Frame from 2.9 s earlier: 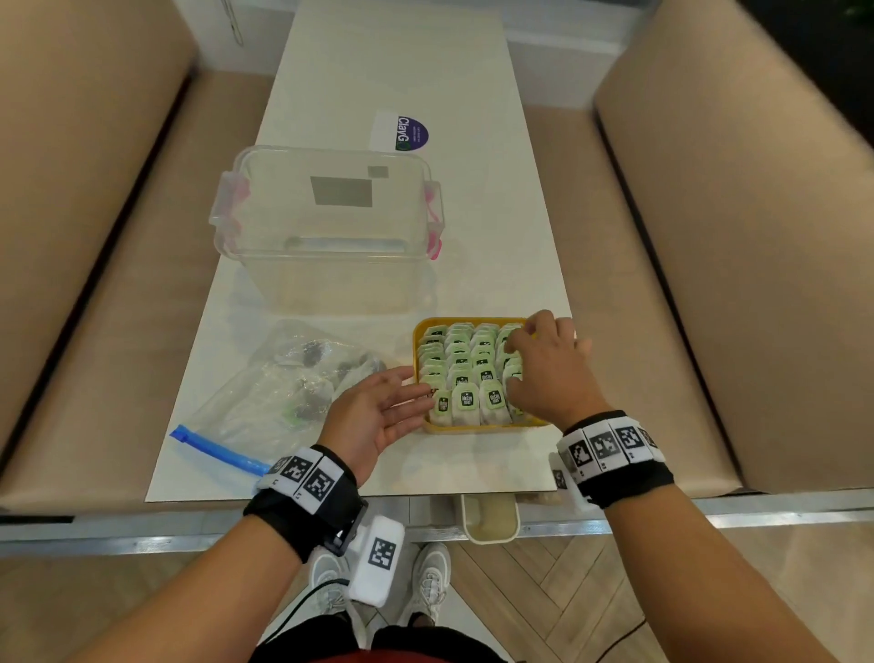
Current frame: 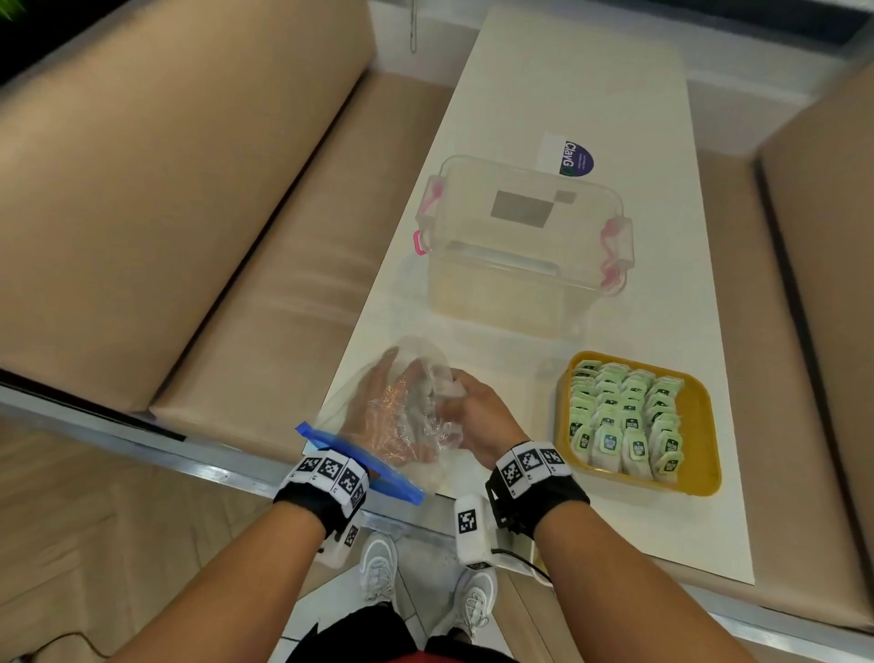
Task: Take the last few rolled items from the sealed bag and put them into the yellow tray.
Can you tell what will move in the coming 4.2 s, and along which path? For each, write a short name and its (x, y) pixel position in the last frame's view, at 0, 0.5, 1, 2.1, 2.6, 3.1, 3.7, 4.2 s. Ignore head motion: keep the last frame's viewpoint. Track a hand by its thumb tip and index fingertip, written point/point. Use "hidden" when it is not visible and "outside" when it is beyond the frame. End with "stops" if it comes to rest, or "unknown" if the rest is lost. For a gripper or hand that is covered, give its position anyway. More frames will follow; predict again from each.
clear zip bag with blue seal: (393, 417) (404, 418) (410, 415) (416, 393) (420, 399) (419, 394) (422, 375) (422, 375)
bunch of tea bags: (417, 406) (418, 413) (420, 414) (393, 394) (398, 399) (403, 403) (357, 430) (309, 465)
right hand: (441, 416)/(427, 380) (455, 386)/(440, 390) (468, 377)/(453, 383) (464, 360)/(460, 346) (452, 362)/(441, 357) (455, 354)/(459, 356) (484, 328)/(516, 315) (415, 414)/(411, 388)

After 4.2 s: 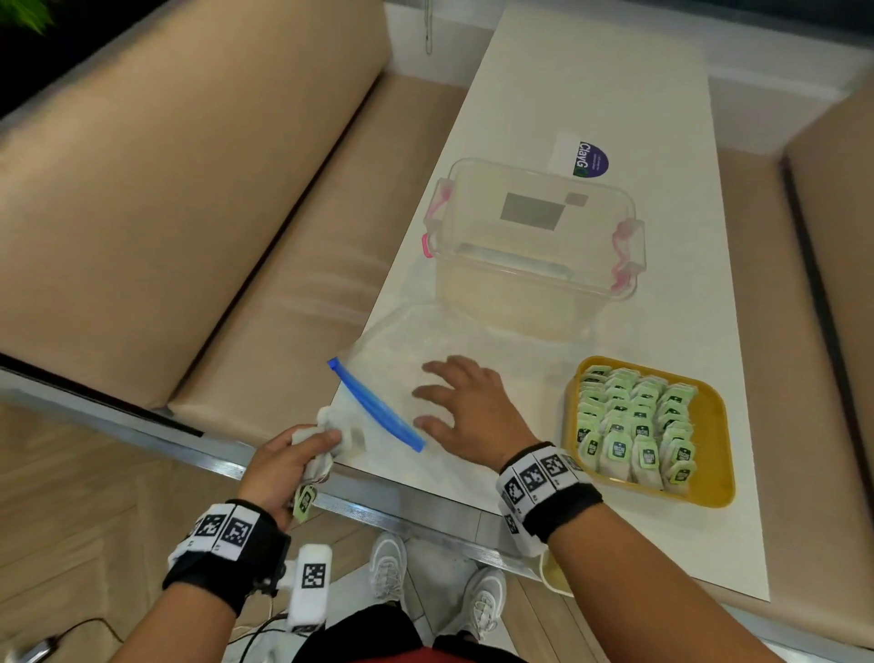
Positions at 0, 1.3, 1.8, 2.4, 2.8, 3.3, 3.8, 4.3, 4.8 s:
bunch of tea bags: (315, 465) (515, 441) (524, 454) (528, 455) (520, 457) (525, 448) (523, 441) (529, 442) (522, 434)
tea bag with green tag: hidden (617, 444) (591, 447) stops
tea bag with green tag: hidden hidden hidden hidden hidden (548, 415) (638, 421) (624, 454) (616, 454)
left hand: (338, 433)/(333, 434) (548, 420)/(544, 424) (558, 434)/(552, 438) (545, 395)/(566, 429) (530, 407)/(548, 427) (530, 415)/(556, 431) (534, 404)/(555, 416) (539, 404)/(559, 417) (527, 393)/(547, 408)
right hand: (420, 417)/(417, 391) (631, 424)/(619, 424) (598, 440)/(587, 435) (568, 454)/(561, 421) (548, 447)/(536, 440) (566, 404)/(547, 398) (654, 413)/(653, 413) (636, 441)/(629, 438) (627, 445)/(620, 440)

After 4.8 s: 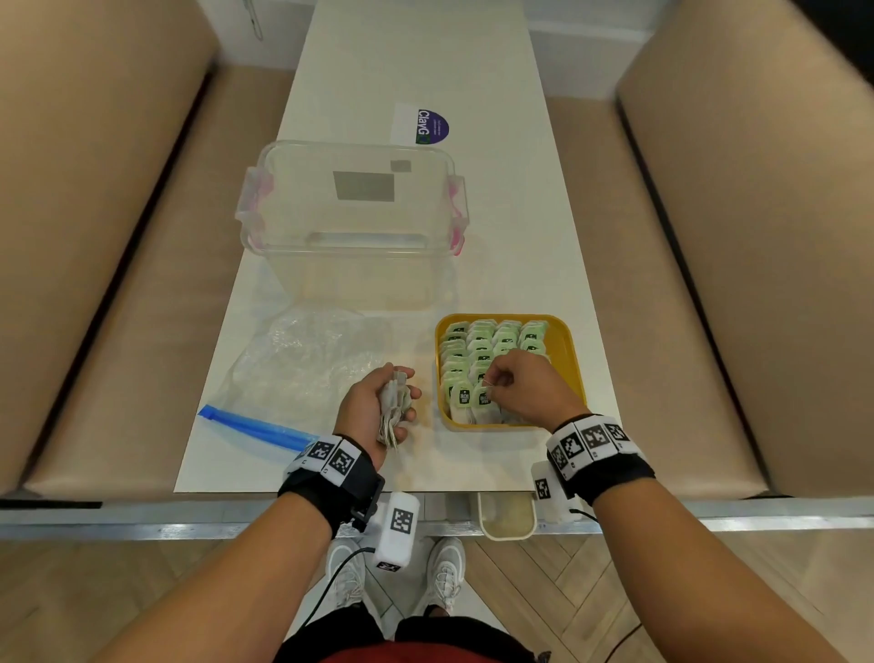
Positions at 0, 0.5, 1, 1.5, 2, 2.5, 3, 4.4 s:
tea bag with green tag: hidden hidden (405, 394) (413, 376) (532, 384) (516, 403) stops
right hand: (493, 391)/(486, 388) (433, 396)/(416, 377) (424, 399)/(418, 391) (406, 378)/(407, 377) (535, 374)/(527, 373) (520, 400)/(510, 390) (524, 416)/(517, 378) (517, 358)/(523, 355)

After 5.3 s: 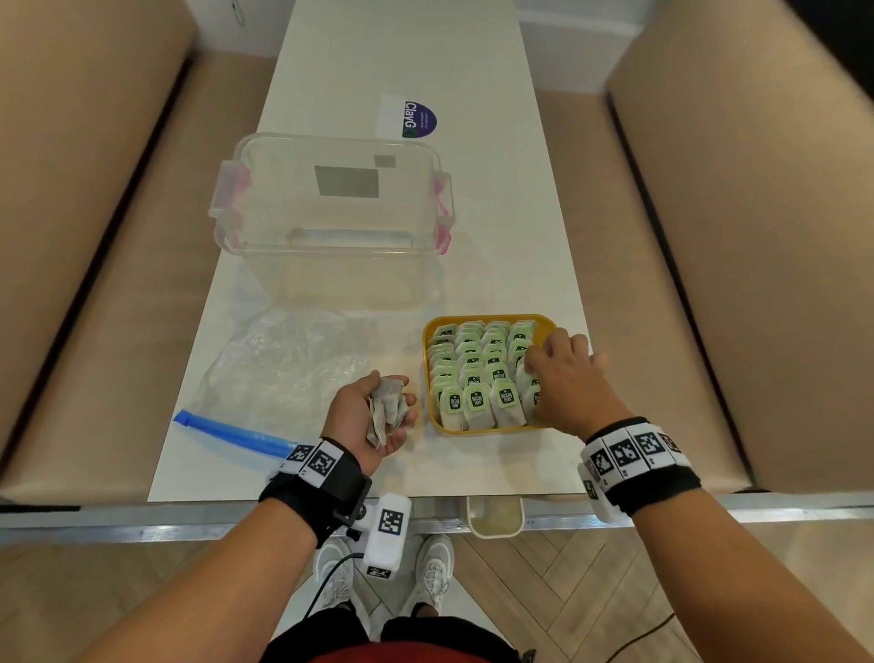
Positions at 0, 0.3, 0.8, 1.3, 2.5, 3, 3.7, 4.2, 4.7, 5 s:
bunch of tea bags: (386, 410) (387, 410) (380, 408) (367, 426) (395, 419) (397, 423) (393, 420) (364, 418) (363, 433) (370, 437)
tea bag with green tag: hidden hidden hidden (389, 405) (463, 406) (453, 403) hidden hidden hidden (443, 401)
tea bag with green tag: hidden hidden hidden hidden hidden hidden hidden hidden (401, 387) (482, 383)
left hand: (378, 374)/(407, 382) (378, 373)/(408, 381) (374, 373)/(405, 379) (372, 373)/(408, 380) (399, 382)/(421, 389) (399, 384)/(422, 393) (393, 382)/(417, 390) (351, 373)/(391, 383) (368, 368)/(404, 382) (386, 376)/(415, 387)
right hand: (550, 401)/(536, 373) (540, 414)/(542, 375) (440, 391)/(422, 376) (383, 424)/(367, 394) (468, 421)/(455, 398) (454, 421)/(450, 385) (447, 444)/(447, 427) (402, 405)/(408, 384) (409, 377)/(415, 373) (493, 366)/(494, 362)

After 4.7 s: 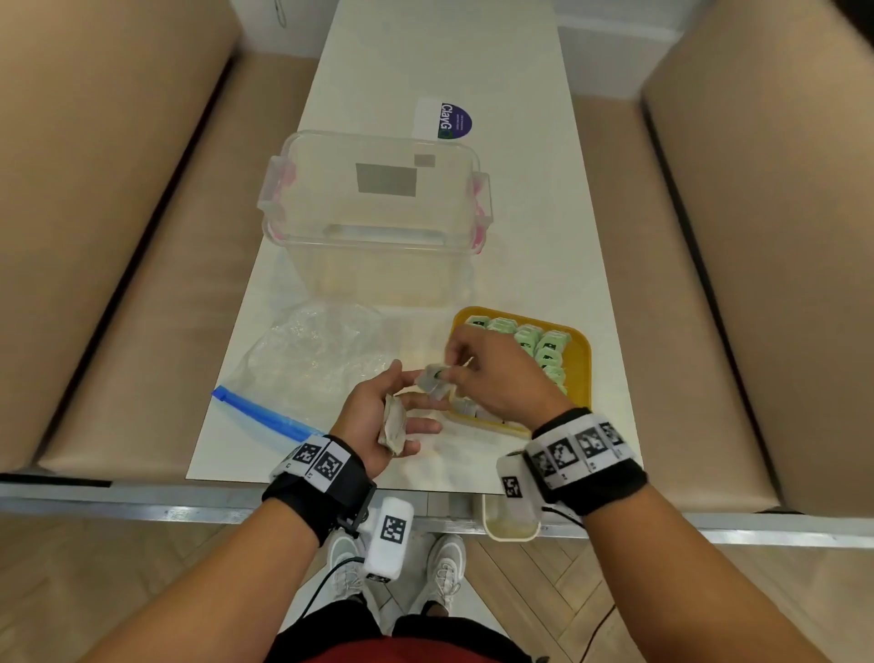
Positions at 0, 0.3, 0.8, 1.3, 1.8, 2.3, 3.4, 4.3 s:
tea bag with green tag: (434, 381) (513, 382) (501, 404) (499, 402) hidden hidden (501, 404) (501, 404)
tea bag with green tag: hidden hidden hidden hidden hidden (418, 397) (527, 408) hidden
left hand: (402, 362)/(435, 377) (418, 370)/(446, 383) (424, 375)/(453, 390) (421, 374)/(452, 391) (403, 368)/(432, 383) (406, 374)/(425, 382) (411, 378)/(427, 390) (434, 378)/(449, 383)
right hand: (442, 372)/(448, 369) (524, 366)/(525, 362) (507, 398)/(505, 390) (499, 401)/(501, 380) (420, 427)/(435, 397) (432, 397)/(432, 395) (518, 395)/(530, 369) (460, 387)/(463, 384)

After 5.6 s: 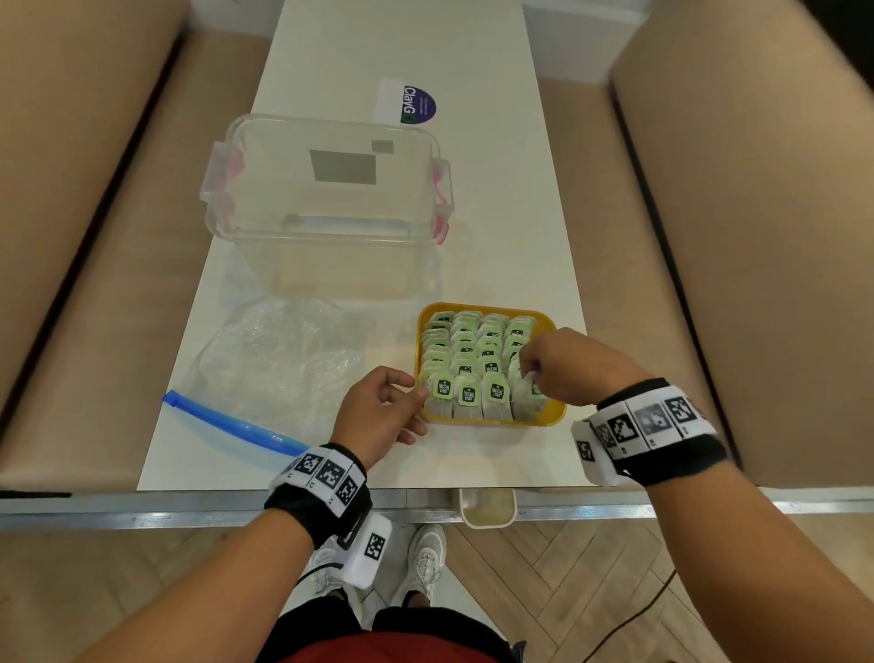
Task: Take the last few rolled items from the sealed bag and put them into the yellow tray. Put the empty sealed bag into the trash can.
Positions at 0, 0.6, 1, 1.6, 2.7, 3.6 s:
clear zip bag with blue seal: (266, 372) (266, 372) (266, 372) (266, 372) (407, 554) hidden
left hand: (424, 387)/(412, 385) (422, 390)/(413, 387) (421, 391)/(413, 388) (327, 408)/(337, 415) (219, 560)/(224, 573) (205, 536)/(218, 526)
right hand: (547, 370)/(529, 380) (545, 378)/(528, 389) (554, 374)/(532, 380) (382, 427)/(382, 404) (462, 560)/(447, 557) (503, 507)/(511, 499)

